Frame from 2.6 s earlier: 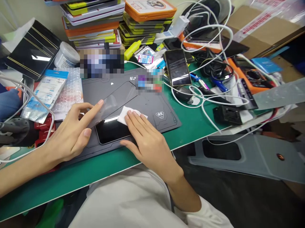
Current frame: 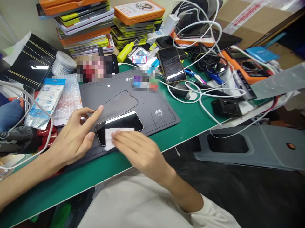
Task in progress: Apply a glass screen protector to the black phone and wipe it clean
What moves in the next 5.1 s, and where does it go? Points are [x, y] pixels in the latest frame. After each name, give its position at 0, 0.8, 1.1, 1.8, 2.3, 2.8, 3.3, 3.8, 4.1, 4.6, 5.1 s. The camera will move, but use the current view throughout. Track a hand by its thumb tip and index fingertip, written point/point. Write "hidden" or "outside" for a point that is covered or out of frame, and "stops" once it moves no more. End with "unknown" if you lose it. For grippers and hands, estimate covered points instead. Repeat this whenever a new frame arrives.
glass screen protector: [113, 108] [116, 122] [119, 123] [121, 125] stops
white cleaning wipe: [117, 137] [160, 106] stops
left hand: [91, 132]/[101, 108] [96, 139]/[108, 119] [99, 141]/[111, 120] [104, 142]/[113, 119] [106, 143]/[113, 120] stops
right hand: [121, 145]/[109, 141] [135, 129]/[138, 99] [130, 131]/[133, 102] [130, 131]/[132, 103] [131, 129]/[133, 103] [132, 130]/[133, 105] stops

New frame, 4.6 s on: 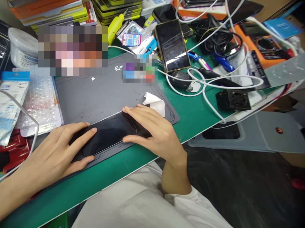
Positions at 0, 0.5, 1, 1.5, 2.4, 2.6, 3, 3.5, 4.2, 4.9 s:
glass screen protector: [108, 134] [108, 133] [108, 133] [108, 134] [109, 133] [108, 133] [107, 134] [102, 137] stops
left hand: [90, 155]/[97, 128] [90, 155]/[96, 128] [90, 155]/[96, 128] [90, 155]/[97, 128] [87, 153]/[95, 129] [88, 154]/[96, 129] [91, 154]/[91, 127] [86, 152]/[89, 127] [88, 152]/[86, 127] [90, 152]/[87, 125]

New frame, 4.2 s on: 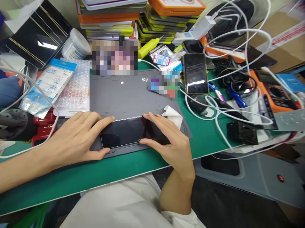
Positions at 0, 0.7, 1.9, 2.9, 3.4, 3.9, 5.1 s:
white cleaning wipe: [173, 117] [173, 117] [173, 117] [173, 117] [173, 117] [173, 117] [163, 116]
right hand: [139, 136]/[147, 112] [139, 137]/[148, 113] [139, 136]/[149, 111] [138, 137]/[148, 110] [139, 136]/[148, 111] [138, 136]/[147, 111] [169, 117]/[165, 117]

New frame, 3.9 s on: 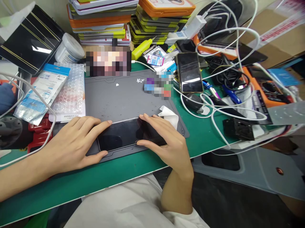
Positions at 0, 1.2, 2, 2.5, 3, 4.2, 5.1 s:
white cleaning wipe: [169, 117] [161, 118] [142, 126] [120, 136] [124, 133] [148, 137] [140, 140]
right hand: [136, 138]/[142, 114] [165, 118]/[161, 118] [144, 131]/[140, 134] [118, 142]/[115, 142] [123, 139]/[118, 140] [151, 142]/[143, 138] [139, 145]/[132, 142]

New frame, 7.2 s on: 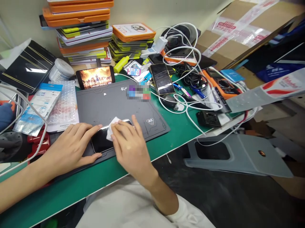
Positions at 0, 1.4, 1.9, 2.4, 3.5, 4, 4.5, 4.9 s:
white cleaning wipe: [114, 129] [98, 140] [96, 144] [131, 136] [94, 137] [128, 130] [130, 135] [131, 134]
left hand: [99, 150]/[101, 127] [97, 149]/[100, 129] [101, 158]/[101, 127] [102, 154]/[102, 128] [97, 153]/[100, 122] [99, 150]/[102, 127] [100, 150]/[103, 128] [101, 151]/[102, 128]
right hand: [113, 135]/[107, 126] [99, 147]/[95, 133] [90, 165]/[91, 141] [130, 147]/[125, 131] [85, 159]/[91, 133] [122, 143]/[120, 122] [123, 148]/[128, 127] [124, 148]/[127, 126]

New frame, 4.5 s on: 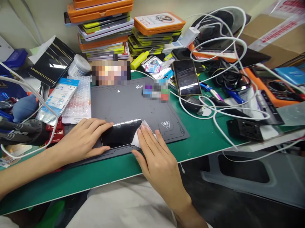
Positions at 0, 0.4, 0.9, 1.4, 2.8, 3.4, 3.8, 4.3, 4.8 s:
white cleaning wipe: [141, 135] [141, 134] [141, 132] [138, 125] [137, 135] [108, 132] [138, 124] [141, 125] [154, 118]
left hand: [108, 146]/[113, 125] [109, 147]/[112, 125] [110, 147]/[112, 125] [109, 141]/[111, 124] [91, 130]/[110, 121] [89, 128]/[107, 118] [100, 136]/[110, 124] [107, 145]/[114, 131] [104, 143]/[113, 132]
right hand: [132, 147]/[139, 126] [133, 148]/[138, 126] [131, 146]/[137, 123] [126, 142]/[133, 119] [119, 155]/[128, 132] [101, 150]/[101, 129] [134, 135]/[129, 117] [139, 134]/[134, 120] [156, 119]/[154, 109]

